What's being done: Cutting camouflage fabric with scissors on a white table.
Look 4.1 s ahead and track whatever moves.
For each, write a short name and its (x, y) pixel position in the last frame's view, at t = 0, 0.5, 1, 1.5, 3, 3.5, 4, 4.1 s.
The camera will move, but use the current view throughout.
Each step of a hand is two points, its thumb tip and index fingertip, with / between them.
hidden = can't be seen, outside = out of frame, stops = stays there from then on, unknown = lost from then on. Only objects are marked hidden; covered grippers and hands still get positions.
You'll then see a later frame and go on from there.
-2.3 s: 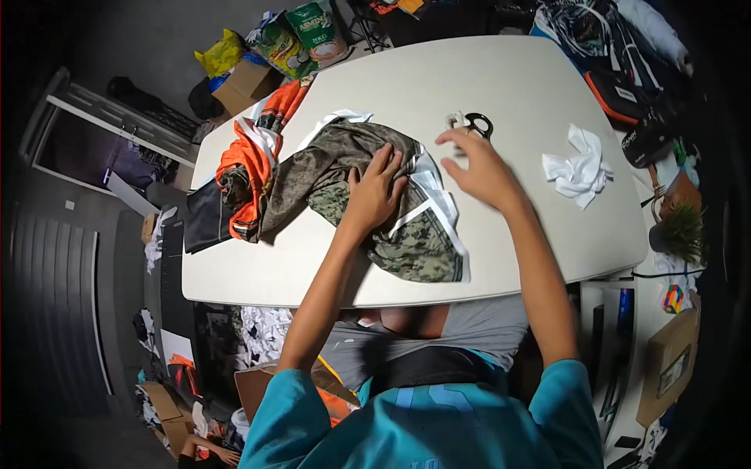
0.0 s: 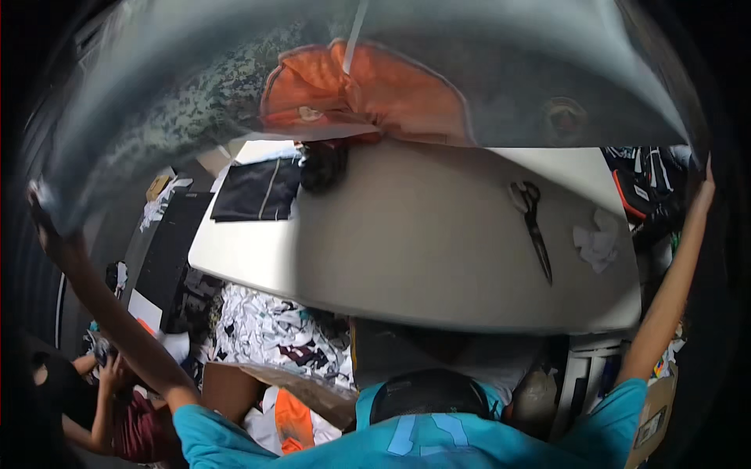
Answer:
camouflage and orange printed fabric: (358, 70) (367, 202) (390, 258) (364, 302) (379, 70) (387, 166) (415, 223) (398, 209)
left hand: (58, 251)/(38, 243) (197, 292)/(201, 282) (158, 330)/(163, 319) (190, 326)/(197, 324) (150, 141)/(154, 137) (143, 215)/(150, 206) (183, 288)/(186, 280) (180, 294)/(183, 287)
right hand: (686, 144)/(678, 137) (618, 207)/(613, 204) (636, 284)/(637, 275) (631, 305)/(627, 298) unknown

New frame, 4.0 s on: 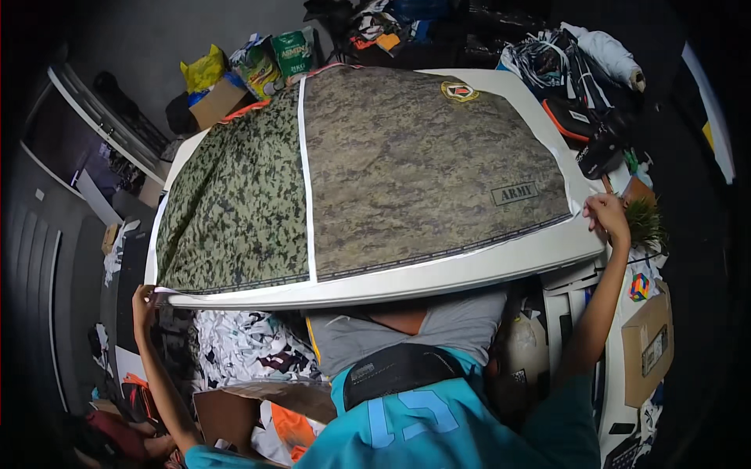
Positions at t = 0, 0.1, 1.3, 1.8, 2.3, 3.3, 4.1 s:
camouflage and orange printed fabric: (352, 182) (351, 186) (311, 198) (316, 201) (313, 202) (323, 189) (320, 189)
left hand: (156, 297)/(157, 289) (154, 304)/(156, 297) (167, 277)/(157, 273) stops
right hand: (590, 195)/(588, 203) (585, 185)/(583, 191) (559, 124)/(555, 125) (562, 122)/(554, 122) (563, 123)/(553, 122) (388, 220)/(395, 223) (488, 103)/(498, 109)

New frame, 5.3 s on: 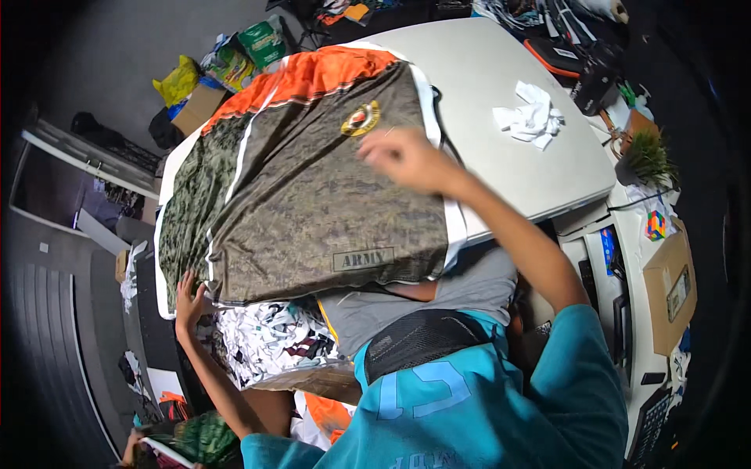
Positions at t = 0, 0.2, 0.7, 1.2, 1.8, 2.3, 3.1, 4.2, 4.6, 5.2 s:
camouflage and orange printed fabric: (305, 182) (304, 180) (300, 195) (321, 164) (354, 174) (359, 136) (310, 167) (287, 194) (283, 163) (333, 141)
large black scissors: (441, 117) (441, 117) (441, 117) (494, 69) (509, 64) (510, 49) (474, 92) (410, 242) (397, 73) (439, 56)
left hand: (205, 286)/(197, 269) (235, 268)/(228, 246) (425, 278)/(397, 224) (364, 239)/(363, 203) (384, 79)/(378, 64) (406, 86)/(406, 68) (425, 149)/(430, 124) (314, 278)/(292, 224) (267, 282)/(280, 255) (281, 38)/(280, 39)
right hand: (379, 161)/(369, 156) (434, 103)/(430, 94) (463, 80)/(472, 76) (510, 59)/(500, 54) (540, 75)/(529, 67) (557, 77)/(556, 74) (567, 155)/(523, 148) (407, 302)/(407, 300) (474, 123)/(467, 136) (484, 109)/(490, 90)

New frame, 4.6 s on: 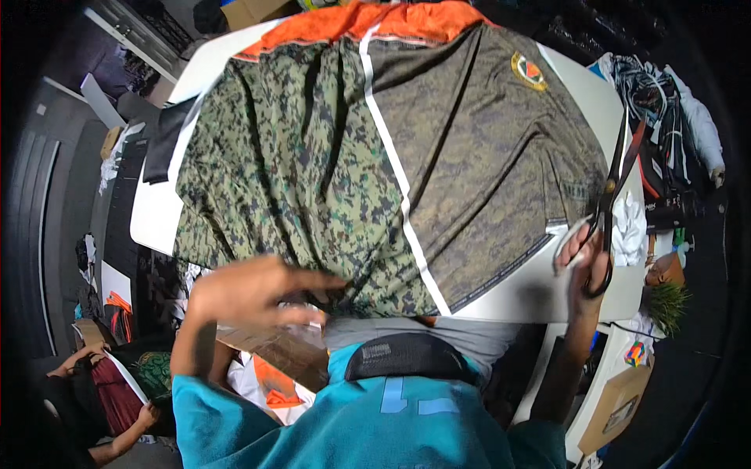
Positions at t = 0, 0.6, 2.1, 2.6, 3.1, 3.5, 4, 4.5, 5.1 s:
camouflage and orange printed fabric: (387, 158) (426, 134) (400, 30) (435, 75) (455, 155) (457, 156) (444, 188) (466, 267) (452, 278)
large black scissors: (608, 197) (581, 157) (558, 58) (624, 156) (659, 237) (643, 228) (641, 212) (537, 360) (499, 369)
left hand: (325, 317)/(342, 275) outside (313, 28)/(283, 24) (207, 109)/(198, 125) (196, 281)/(200, 269) (177, 257)/(171, 245) (189, 255)/(177, 233) (492, 262)/(526, 240) (478, 310)/(528, 276)
right hand: (600, 250)/(576, 237) (585, 195)/(600, 182) (564, 87)/(568, 72) (627, 186)/(630, 165) (644, 264)/(655, 247) (636, 262)/(646, 246) (643, 254)/(651, 237) (539, 413)/(535, 394) (491, 439)/(497, 412)

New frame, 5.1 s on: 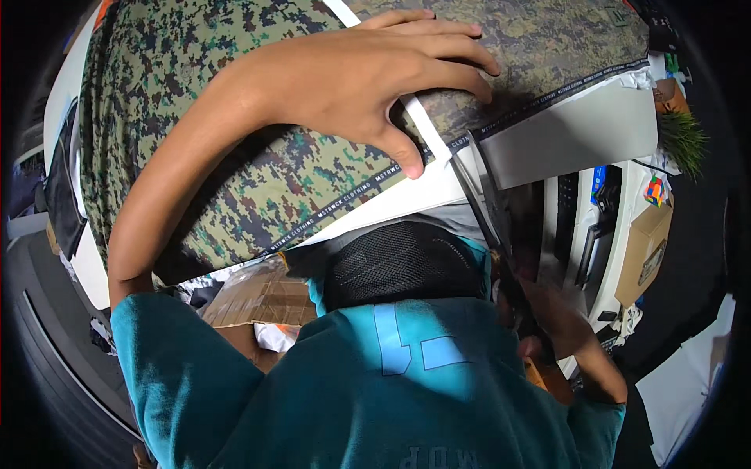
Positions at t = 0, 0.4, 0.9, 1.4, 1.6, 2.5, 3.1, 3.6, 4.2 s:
camouflage and orange printed fabric: (340, 147) (345, 150) (341, 150) hidden hidden (328, 153) (332, 140) (332, 93) (311, 71)
large black scissors: (498, 240) (494, 233) (489, 219) (488, 217) (487, 218) (489, 221) (490, 227) (516, 241) (527, 207)
right hand: (504, 369)/(506, 319) (484, 355)/(496, 303) (483, 347)/(503, 293) (484, 343)/(498, 290) (484, 343)/(498, 291) (477, 333)/(504, 302) (506, 371)/(519, 327) (559, 341)/(548, 289) (595, 304)/(544, 286)

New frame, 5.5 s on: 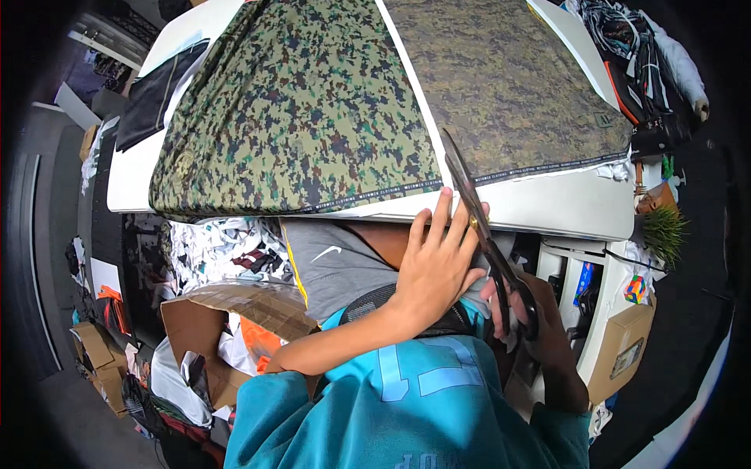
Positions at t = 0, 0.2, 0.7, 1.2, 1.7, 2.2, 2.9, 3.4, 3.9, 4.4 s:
large black scissors: (481, 225) (473, 220) (467, 211) (468, 213) (467, 213) (466, 208) (464, 201) (465, 199) (462, 189) (461, 185)
left hand: (476, 271)/(482, 205) (476, 267)/(488, 205) (473, 261)/(487, 205) (474, 262)/(489, 205) (473, 263)/(489, 206) (473, 263)/(488, 206) (472, 265)/(488, 207) (472, 267)/(485, 210) (471, 265)/(485, 213) (470, 267)/(480, 233)
right hand: (509, 291)/(484, 296) (494, 288)/(471, 286) (481, 282)/(461, 271) (479, 281)/(461, 272) (480, 279)/(458, 266) (479, 275)/(459, 264) (479, 262)/(456, 254) (479, 260)/(458, 251) (479, 248)/(456, 242) (482, 244)/(458, 242)

